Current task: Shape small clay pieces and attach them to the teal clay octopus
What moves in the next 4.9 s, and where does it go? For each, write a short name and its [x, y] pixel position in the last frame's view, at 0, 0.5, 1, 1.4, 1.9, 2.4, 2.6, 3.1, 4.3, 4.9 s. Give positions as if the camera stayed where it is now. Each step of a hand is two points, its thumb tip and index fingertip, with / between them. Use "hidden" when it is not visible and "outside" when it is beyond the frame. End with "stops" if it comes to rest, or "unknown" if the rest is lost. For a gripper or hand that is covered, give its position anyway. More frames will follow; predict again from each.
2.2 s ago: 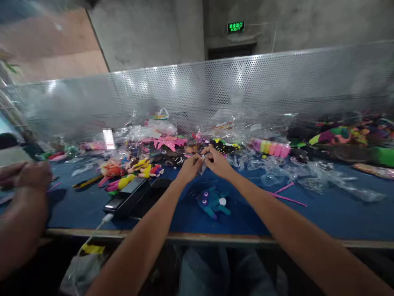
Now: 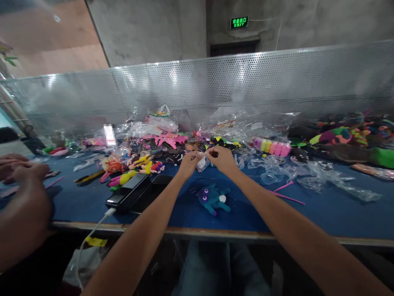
small plastic bag of white clay: [202, 163] [187, 171] [184, 171] [181, 171] [179, 169] [177, 169] [184, 165] [194, 161] [192, 161] [196, 161]
left hand: [205, 153]/[204, 159] [189, 166]/[190, 161] [206, 161]/[206, 159] [190, 148]/[186, 150] [183, 151]/[181, 152] [172, 154]/[172, 152] [174, 150]/[174, 150] [193, 152]/[192, 154] [195, 159]/[195, 157] [198, 158]/[197, 157]
right hand: [207, 154]/[206, 155] [205, 157]/[208, 156] [204, 159]/[201, 154] [200, 162]/[199, 168] [187, 171]/[185, 169] [185, 171]/[181, 163] [191, 161]/[187, 158] [198, 156]/[196, 152] [200, 156]/[196, 157] [198, 156]/[198, 157]

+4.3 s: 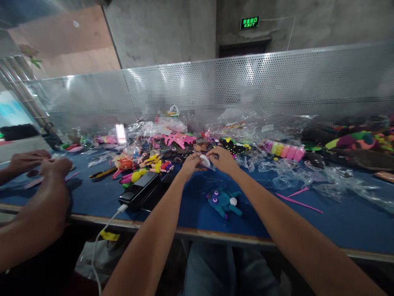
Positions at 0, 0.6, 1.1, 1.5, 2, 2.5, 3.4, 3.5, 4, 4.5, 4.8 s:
small plastic bag of white clay: [205, 161] [209, 161] [204, 162] [200, 170] stops
small white clay piece: hidden hidden [216, 149] [214, 150] [211, 152] [209, 153] [207, 157] [207, 158] [206, 159] [209, 153] [208, 155]
left hand: [205, 159]/[205, 157] [208, 158]/[207, 158] [204, 156]/[202, 159] [194, 158]/[196, 157] [202, 153]/[201, 151] [206, 154]/[203, 152] [208, 157]/[207, 156] [209, 159]/[208, 156] [208, 159]/[209, 157] [204, 154]/[204, 152] [205, 156]/[203, 155]
right hand: [210, 157]/[206, 157] [208, 157]/[208, 157] [214, 148]/[214, 150] [212, 153]/[210, 150] [209, 151]/[210, 154] [206, 155]/[210, 153] [207, 155]/[209, 158] [207, 156]/[208, 159] [206, 157]/[209, 160] [209, 152]/[210, 154] [209, 153]/[211, 155]

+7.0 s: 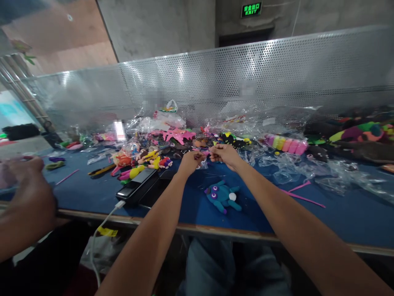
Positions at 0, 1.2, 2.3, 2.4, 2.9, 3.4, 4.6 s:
teal clay octopus: [222, 196] [222, 196] [222, 196] [222, 196] [222, 196] [226, 190] [221, 166]
small white clay piece: [211, 149] [209, 157] [233, 151] [231, 152] [230, 152] [229, 149] [221, 147]
left hand: [205, 158]/[205, 156] [206, 159]/[205, 157] [227, 167]/[229, 166] [226, 173]/[222, 174] [234, 180]/[231, 177] [239, 181]/[235, 177] [222, 155]/[219, 156]
right hand: [208, 150]/[210, 151] [209, 159]/[209, 162] [233, 153]/[231, 154] [231, 154]/[231, 155] [230, 155]/[228, 154] [226, 147]/[230, 153] [225, 148]/[222, 145]

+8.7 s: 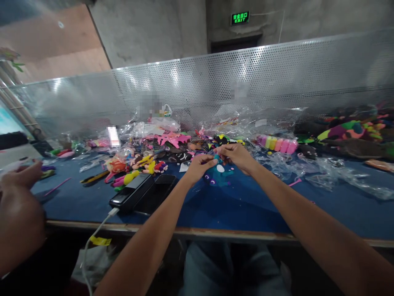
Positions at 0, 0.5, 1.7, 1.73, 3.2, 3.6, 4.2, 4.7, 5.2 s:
teal clay octopus: [219, 173] [217, 173] [216, 170] [216, 170] [216, 172] [216, 173] [208, 164] [212, 163] [211, 160]
small white clay piece: [216, 151] [215, 149] [213, 153] [213, 153] [213, 156] [213, 155] [203, 148] [201, 148] [200, 149]
left hand: [219, 160]/[218, 164] [219, 160]/[218, 162] [216, 158]/[216, 159] [216, 158]/[216, 158] [216, 160]/[216, 163] [215, 160]/[216, 160] [204, 149]/[205, 150] stops
right hand: [215, 149]/[214, 152] [216, 150]/[216, 149] [215, 152]/[211, 153] [215, 152]/[210, 153] [213, 153]/[210, 156] [213, 152]/[208, 155] [209, 163]/[209, 148] [211, 157]/[209, 145] [212, 158]/[209, 144]

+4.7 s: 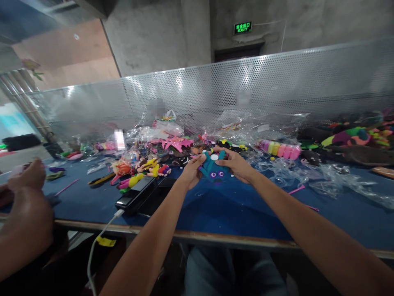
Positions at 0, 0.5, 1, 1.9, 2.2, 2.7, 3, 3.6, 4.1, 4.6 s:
small white clay piece: [232, 175] [232, 175] [232, 175] [232, 175] [232, 175] [225, 155] [225, 154] [223, 150] [219, 148] [219, 149]
left hand: [206, 155]/[211, 153] [208, 155]/[209, 155] [210, 156]/[211, 154] [213, 159]/[210, 155] [212, 159]/[210, 155] [212, 161]/[211, 158] [213, 161]/[212, 158] [212, 159]/[209, 156] stops
right hand: [214, 162]/[212, 149] [215, 163]/[212, 149] [216, 162]/[213, 148] [223, 150]/[220, 154] [235, 176]/[232, 174] [225, 157]/[223, 155] [225, 153]/[226, 155] [228, 156]/[221, 147] [227, 159]/[217, 147] [224, 154]/[217, 148]

